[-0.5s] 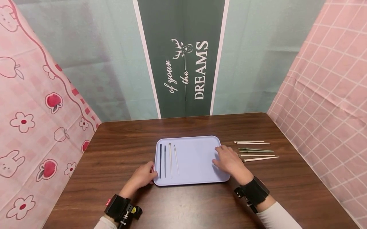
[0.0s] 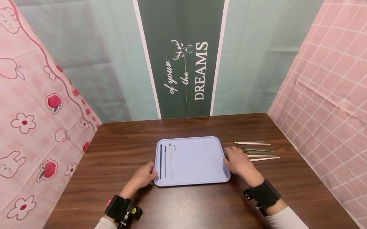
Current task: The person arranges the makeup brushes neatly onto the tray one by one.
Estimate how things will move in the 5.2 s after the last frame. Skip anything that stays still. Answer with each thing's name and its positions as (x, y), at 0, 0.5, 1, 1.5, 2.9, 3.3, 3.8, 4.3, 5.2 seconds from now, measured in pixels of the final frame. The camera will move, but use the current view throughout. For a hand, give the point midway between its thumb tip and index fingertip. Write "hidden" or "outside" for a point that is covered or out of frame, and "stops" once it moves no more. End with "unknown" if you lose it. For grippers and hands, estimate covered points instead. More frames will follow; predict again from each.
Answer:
white makeup brush with thick handle: (261, 159) (261, 159) (261, 159) (261, 159) (261, 159) (261, 162) (260, 159) (258, 159) (249, 161)
right hand: (230, 156) (238, 158) (248, 160) (257, 161) (267, 163) (268, 164) (267, 161) (263, 160) (253, 160)

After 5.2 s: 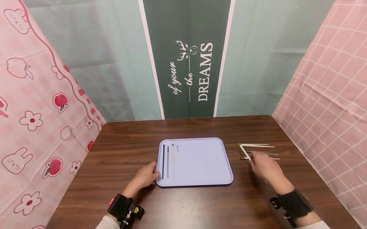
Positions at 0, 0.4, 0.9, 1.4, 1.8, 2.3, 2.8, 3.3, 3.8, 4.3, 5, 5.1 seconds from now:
white makeup brush with thick handle: (253, 163) (249, 164) (238, 162) (226, 160) (215, 158) (207, 158) (201, 158) (197, 159) (192, 160) (188, 160) stops
right hand: (256, 162) (253, 163) (243, 162) (231, 160) (220, 159) (212, 159) (206, 158) (201, 158) (195, 160) (191, 160) stops

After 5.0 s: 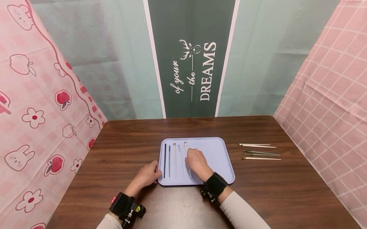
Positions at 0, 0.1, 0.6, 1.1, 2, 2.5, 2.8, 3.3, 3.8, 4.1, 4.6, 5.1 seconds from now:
right hand: (192, 160) (192, 160) (191, 160) (191, 161) (196, 160) (205, 160) (212, 159) (223, 158) (232, 157) (237, 157) (248, 160) (256, 162)

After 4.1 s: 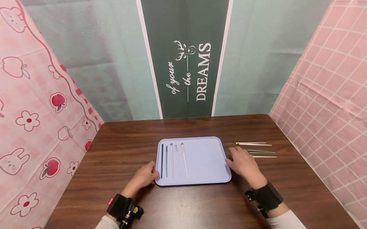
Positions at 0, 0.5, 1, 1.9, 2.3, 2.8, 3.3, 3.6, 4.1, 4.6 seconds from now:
slim cream makeup brush: (257, 156) (257, 156) (257, 156) (257, 156) (258, 157) (257, 158) (258, 157) (256, 156) (252, 157) (246, 158)
right hand: (234, 156) (244, 159) (252, 160) (261, 161) (263, 160) (264, 159) (264, 159) (262, 158) (257, 157) (252, 159)

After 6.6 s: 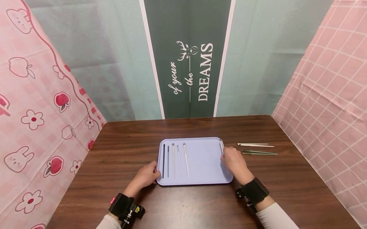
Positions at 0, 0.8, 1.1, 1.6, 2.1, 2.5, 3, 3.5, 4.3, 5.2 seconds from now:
slim cream makeup brush: (225, 158) (211, 159) (206, 159) (199, 160) (196, 160) (194, 160) stops
right hand: (230, 158) (216, 159) (211, 160) (203, 160) (200, 160) (198, 160) (198, 160) (197, 161) stops

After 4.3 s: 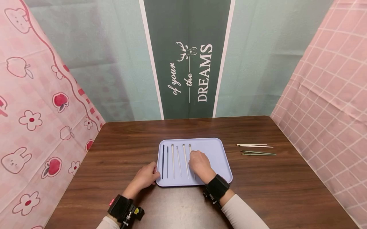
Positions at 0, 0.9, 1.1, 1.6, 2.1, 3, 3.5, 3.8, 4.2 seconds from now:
right hand: (197, 162) (195, 163) (196, 163) (202, 159) (210, 158) (226, 158) (234, 159) (240, 159) (247, 160)

